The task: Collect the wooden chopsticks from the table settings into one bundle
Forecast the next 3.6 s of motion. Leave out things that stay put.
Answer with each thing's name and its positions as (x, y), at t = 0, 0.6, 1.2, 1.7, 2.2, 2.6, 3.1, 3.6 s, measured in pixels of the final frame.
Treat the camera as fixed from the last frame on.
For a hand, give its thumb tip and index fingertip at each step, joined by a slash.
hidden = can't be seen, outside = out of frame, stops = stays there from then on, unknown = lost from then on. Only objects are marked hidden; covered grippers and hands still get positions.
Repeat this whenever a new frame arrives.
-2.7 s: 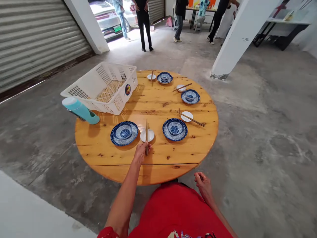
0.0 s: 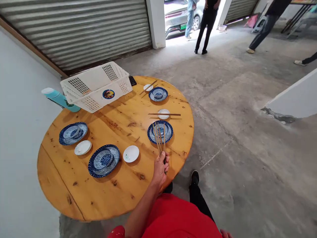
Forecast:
wooden chopsticks bunch: (160, 142) (180, 133) (173, 119) (166, 113) (183, 88) (184, 84) (170, 79) (162, 80)
pair of wooden chopsticks: (165, 114) (165, 114) (166, 114) (170, 110) (183, 94) hidden hidden hidden
left hand: (165, 151)/(168, 155) (190, 137)/(190, 142) (180, 118)/(182, 123) (172, 111)/(176, 114) (193, 86)/(192, 91) (192, 81)/(194, 86) (175, 75)/(177, 80) (167, 75)/(169, 80)

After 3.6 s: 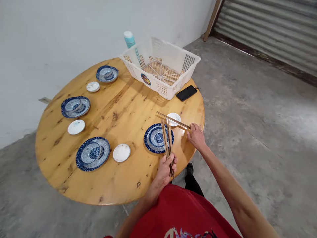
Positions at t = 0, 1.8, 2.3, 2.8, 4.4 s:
wooden chopsticks bunch: (167, 144) (198, 137) (196, 139) (207, 141) (243, 105)
left hand: (175, 154)/(175, 158) (193, 145)/(191, 144) unknown
right hand: (188, 132)/(189, 126) (188, 134)/(187, 136) (185, 138)/(185, 140) (203, 131)/(200, 140) (237, 116)/(234, 123)

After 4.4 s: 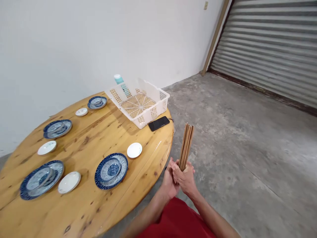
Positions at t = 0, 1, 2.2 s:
wooden chopsticks bunch: (185, 149) (159, 134) (140, 102)
left hand: (172, 158)/(187, 162) (147, 103)/(150, 100) (135, 93)/(137, 96)
right hand: (171, 163)/(173, 170) (159, 138)/(164, 140) (152, 110)/(154, 111)

